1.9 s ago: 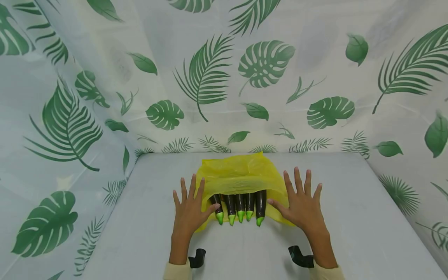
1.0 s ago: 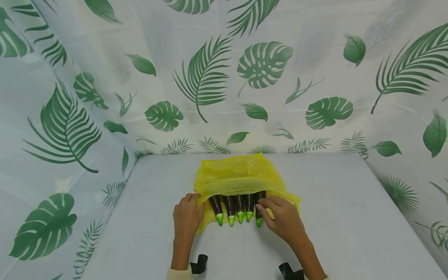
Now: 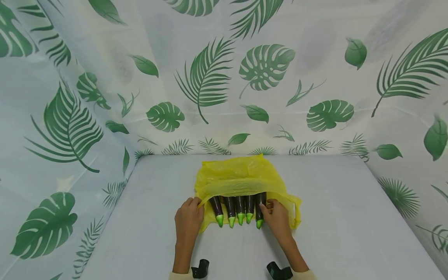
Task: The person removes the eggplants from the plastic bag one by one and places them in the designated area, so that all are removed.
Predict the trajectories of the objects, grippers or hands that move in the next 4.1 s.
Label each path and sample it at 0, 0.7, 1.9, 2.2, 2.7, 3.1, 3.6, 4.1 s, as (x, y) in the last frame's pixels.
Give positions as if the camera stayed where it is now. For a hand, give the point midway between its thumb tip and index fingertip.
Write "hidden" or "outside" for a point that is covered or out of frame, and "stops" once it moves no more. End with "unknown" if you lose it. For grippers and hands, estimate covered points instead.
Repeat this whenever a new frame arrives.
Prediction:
dark purple eggplant: (260, 205) (261, 204) (262, 210) (263, 213) (261, 218) (256, 220) (259, 216) (278, 201)
right hand: (271, 203) (267, 205) (270, 208) (271, 211) (269, 216) (265, 222) (266, 215) (286, 200)

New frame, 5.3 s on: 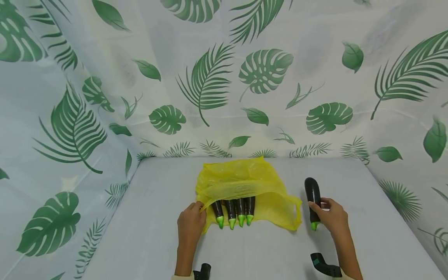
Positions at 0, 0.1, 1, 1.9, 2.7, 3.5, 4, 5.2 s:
dark purple eggplant: (314, 201) (311, 200) (306, 199) stops
right hand: (323, 200) (321, 200) (316, 199) (317, 200) (319, 194) (317, 178) (271, 215) (262, 208)

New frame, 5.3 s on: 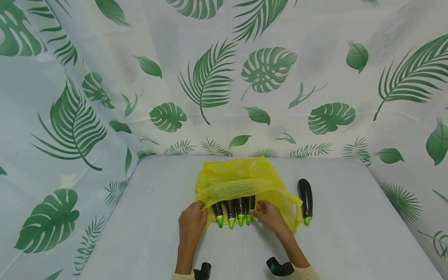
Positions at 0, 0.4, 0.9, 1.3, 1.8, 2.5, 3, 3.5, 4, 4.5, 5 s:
dark purple eggplant: (250, 204) (250, 204) (250, 204) (250, 204) (252, 204) (254, 207) (253, 213) (248, 217) (247, 220) (258, 209) (282, 191)
right hand: (262, 206) (260, 202) (256, 203) (256, 202) (258, 204) (262, 205) (262, 210) (258, 219) (256, 223) (268, 210) (291, 192)

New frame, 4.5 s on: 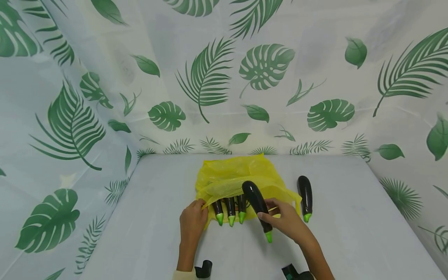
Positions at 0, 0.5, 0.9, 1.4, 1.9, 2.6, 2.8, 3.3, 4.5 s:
dark purple eggplant: (258, 207) (280, 189) (310, 183) (322, 186) (325, 191) (323, 196) (320, 197) stops
right hand: (267, 208) (290, 190) (317, 182) (330, 188) (332, 192) (332, 197) (330, 197) stops

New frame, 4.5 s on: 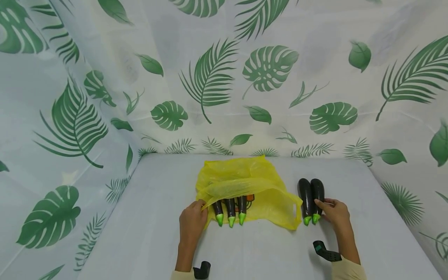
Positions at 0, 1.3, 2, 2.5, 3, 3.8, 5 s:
right hand: (328, 200) (333, 183) (291, 185) (257, 212) (256, 206) (250, 201) (246, 199)

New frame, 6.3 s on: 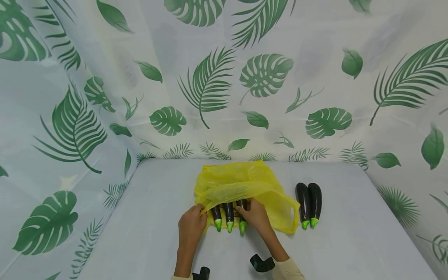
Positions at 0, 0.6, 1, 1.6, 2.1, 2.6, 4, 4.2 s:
dark purple eggplant: (242, 211) (245, 217) (244, 219) (246, 225) (249, 229) (255, 224) (321, 192) (324, 193)
right hand: (247, 206) (251, 214) (252, 217) (255, 225) (257, 229) (264, 222) (328, 191) (332, 193)

